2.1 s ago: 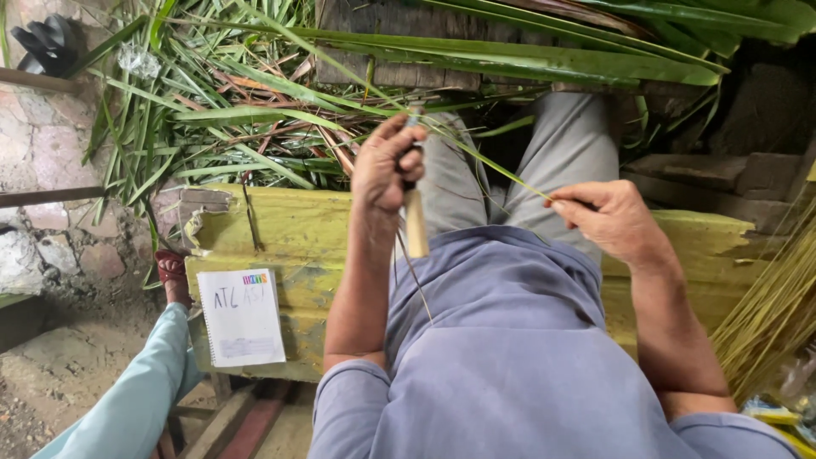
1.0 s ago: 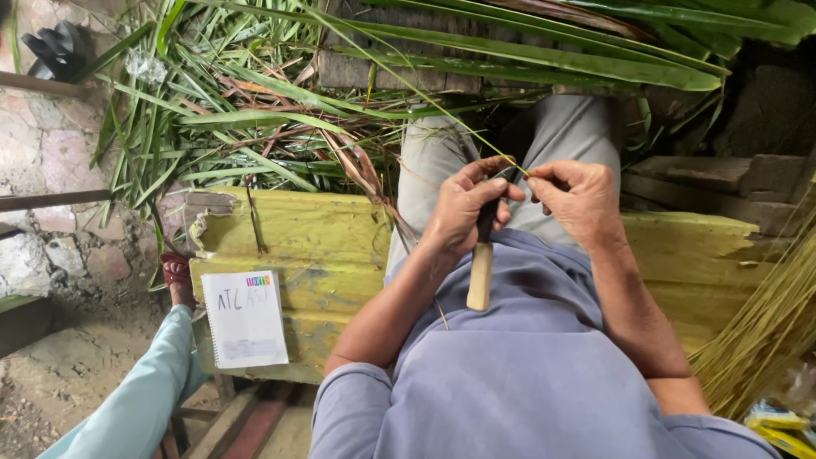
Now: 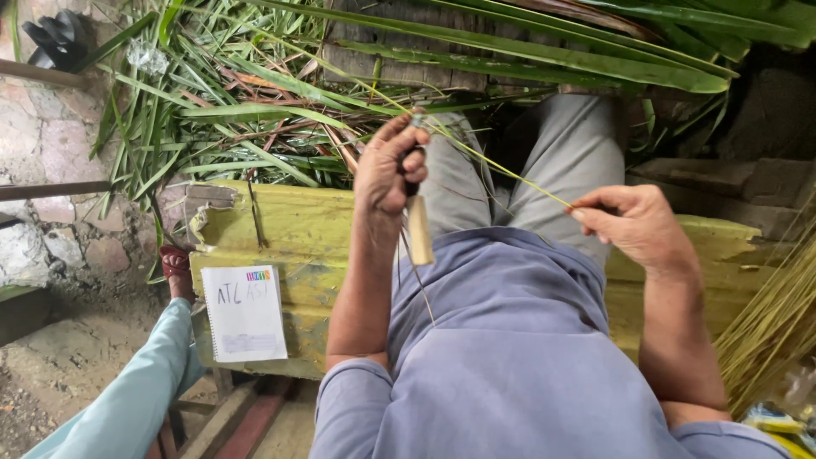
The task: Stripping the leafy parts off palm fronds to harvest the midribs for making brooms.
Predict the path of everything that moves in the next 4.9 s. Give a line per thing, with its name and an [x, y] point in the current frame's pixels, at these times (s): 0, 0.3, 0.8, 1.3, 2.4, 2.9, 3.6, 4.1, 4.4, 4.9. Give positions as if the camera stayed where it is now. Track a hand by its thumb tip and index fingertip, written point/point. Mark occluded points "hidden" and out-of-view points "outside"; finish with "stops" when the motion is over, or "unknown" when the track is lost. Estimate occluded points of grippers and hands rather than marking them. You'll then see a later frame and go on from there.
knife with a pale wooden handle: [413, 195] [360, 178] [489, 239] [444, 208] [476, 222] [473, 223] [394, 185] [454, 222] [489, 239] [438, 203]
thin palm midrib: [446, 135] [471, 152] [432, 105] [443, 121] [480, 138] [483, 134] [484, 161] [506, 148] [510, 168] [522, 189]
left hand: [410, 126]/[412, 113] [337, 107]/[340, 96] [506, 180]/[514, 162] [445, 144]/[445, 128] [480, 159]/[476, 140] [480, 159]/[480, 140] [373, 110]/[367, 93] [462, 160]/[451, 157] [502, 178]/[503, 162] [433, 138]/[427, 122]
right hand: [579, 219]/[571, 208] [630, 224]/[620, 218] [556, 191]/[549, 191] [574, 216]/[566, 211] [533, 186]/[531, 179] [536, 194]/[529, 190] [577, 218]/[567, 218] [557, 195]/[554, 186] [534, 189]/[530, 182] [559, 214]/[553, 207]

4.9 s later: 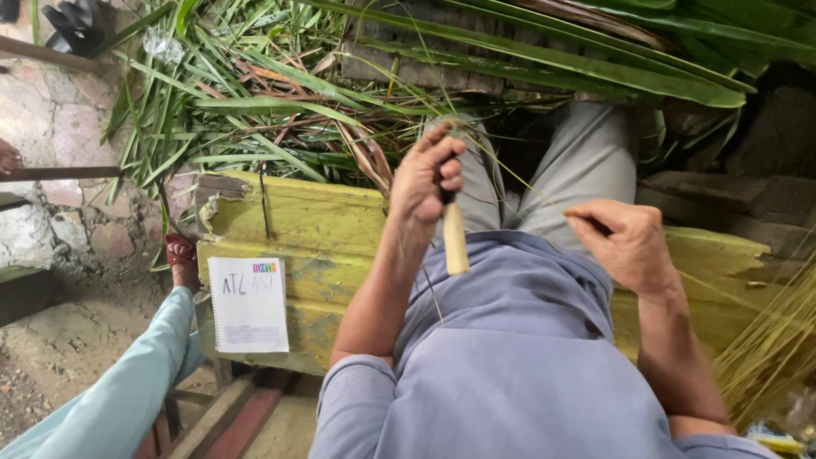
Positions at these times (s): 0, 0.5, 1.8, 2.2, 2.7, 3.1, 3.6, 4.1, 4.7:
knife with a pale wooden handle: [450, 204] [496, 240] [374, 170] [462, 231] [461, 214] [406, 181] [372, 165] [326, 157] [491, 245]
thin palm midrib: [535, 194] [534, 183] [521, 177] [533, 170] [531, 192] [535, 199] [528, 206] [635, 252] [492, 131]
left hand: [448, 139]/[443, 123] [511, 176]/[510, 159] [348, 109]/[345, 94] [472, 165]/[476, 149] [458, 153]/[458, 137] [382, 121]/[380, 105] [339, 116]/[334, 108] [308, 127]/[293, 119] [511, 181]/[518, 160]
right hand: [572, 220]/[567, 213] [551, 199]/[551, 197] [657, 246]/[653, 234] [588, 217]/[579, 208] [586, 232]/[575, 224] [631, 254]/[619, 247] [634, 265]/[623, 256] [671, 275]/[657, 258] [577, 210]/[568, 211]

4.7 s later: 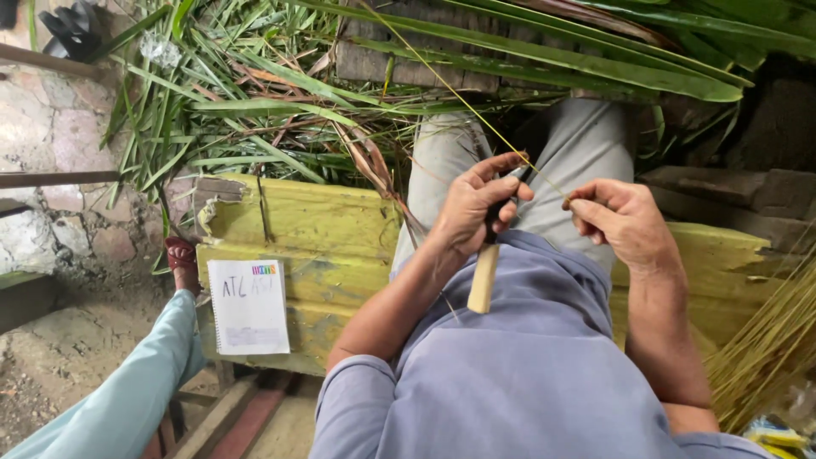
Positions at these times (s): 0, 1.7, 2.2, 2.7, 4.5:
knife with a pale wooden handle: [491, 242] [341, 232] [251, 189] [331, 143] [465, 132]
thin palm midrib: [491, 128] [673, 149] hidden hidden hidden
left hand: [511, 177]/[517, 156] [301, 166]/[285, 146] [155, 126]/[145, 117] [289, 73]/[276, 67] [470, 75]/[482, 59]
right hand: [576, 207]/[568, 207] [546, 141]/[536, 133] unknown

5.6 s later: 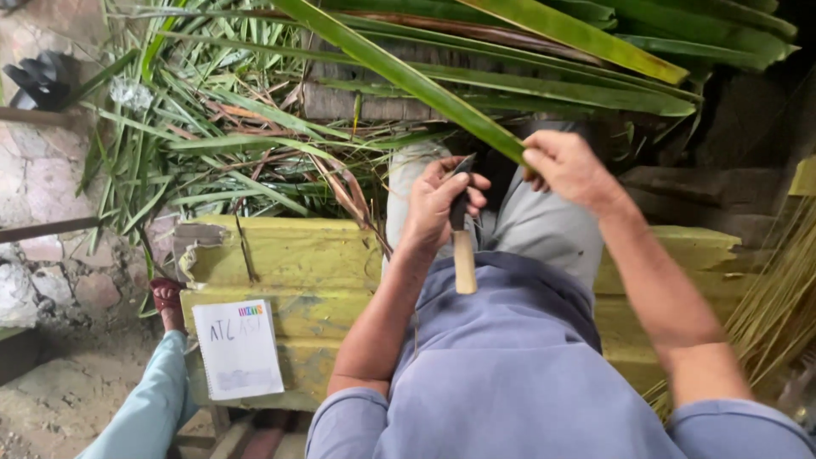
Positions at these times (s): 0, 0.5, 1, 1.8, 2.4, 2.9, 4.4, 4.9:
knife with a pale wooden handle: [460, 227] [462, 235] [459, 237] [432, 223] [466, 233] [428, 217] [338, 200] [319, 201]
green palm leaflet with its midrib: [408, 79] [382, 96] [389, 98] [368, 126] [422, 147] [479, 180] hidden hidden
left hand: [462, 176]/[462, 159] [468, 180]/[467, 161] [468, 181]/[465, 161] [441, 170]/[435, 154] [472, 179]/[463, 166] [417, 162]/[409, 155] [296, 163]/[291, 163] [277, 168]/[273, 166]
right hand: [530, 155]/[519, 155] [495, 171]/[486, 174] [495, 180]/[488, 173] [530, 207]/[515, 201] [514, 194]/[502, 187] [582, 219]/[575, 226] unknown

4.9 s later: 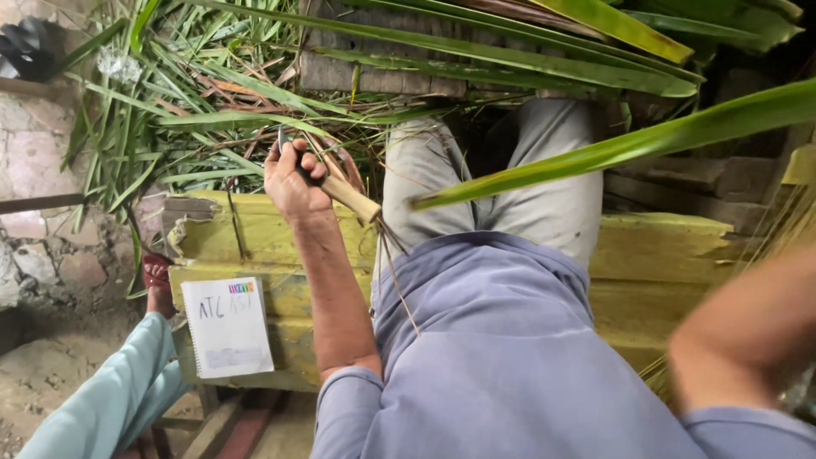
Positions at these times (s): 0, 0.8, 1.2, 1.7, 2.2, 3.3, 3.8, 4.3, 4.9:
knife with a pale wooden handle: [324, 180] [406, 194] [470, 222] [446, 204] [435, 202] [443, 213] [466, 197] [483, 186] [302, 167]
green palm leaflet with its midrib: hidden [547, 168] [499, 149] [500, 174] [491, 177] [551, 162] [586, 141] [665, 139] [650, 124]
green palm leaf blade strip: hidden hidden hidden hidden hidden [532, 189] [546, 187] [590, 182] [223, 39]
left hand: [281, 144]/[277, 141] [388, 139]/[373, 132] [478, 173]/[470, 159] [447, 155]/[438, 150] [432, 151]/[424, 147] [515, 215]/[520, 163] [488, 183]/[490, 148] [547, 189]/[547, 179] [235, 118]/[247, 120]

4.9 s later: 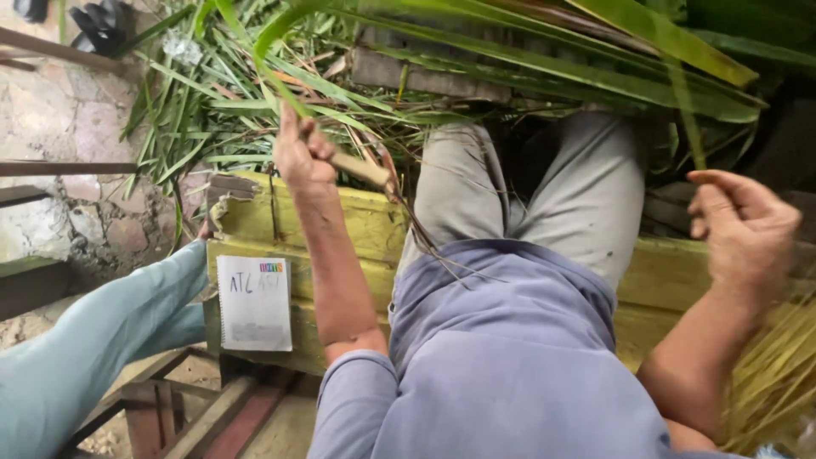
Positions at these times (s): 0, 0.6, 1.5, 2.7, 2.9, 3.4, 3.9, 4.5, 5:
knife with a pale wooden handle: [339, 159] [481, 232] [508, 233] [435, 187] [380, 165] [508, 247] [508, 246] [508, 242] [469, 212]
green palm leaflet with its midrib: [696, 147] [555, 156] [549, 158] [566, 215] [610, 202] [559, 172] [553, 169] [552, 176] [554, 200]
green palm leaf blade strip: [283, 32] [347, 122] stops
left hand: [283, 108]/[293, 110] [503, 166]/[511, 153] [537, 170]/[542, 157] [415, 123]/[413, 109] [356, 116]/[349, 106] [540, 185]/[549, 163] [540, 186]/[547, 167] [537, 181]/[540, 165] [479, 144]/[483, 126]
right hand: [706, 187]/[702, 172] [575, 178]/[565, 178] [565, 180]/[555, 179] [587, 231]/[578, 223] [621, 221]/[607, 218] [572, 188]/[568, 185] [563, 191]/[566, 189] [560, 194]/[561, 189] [568, 219]/[568, 213]

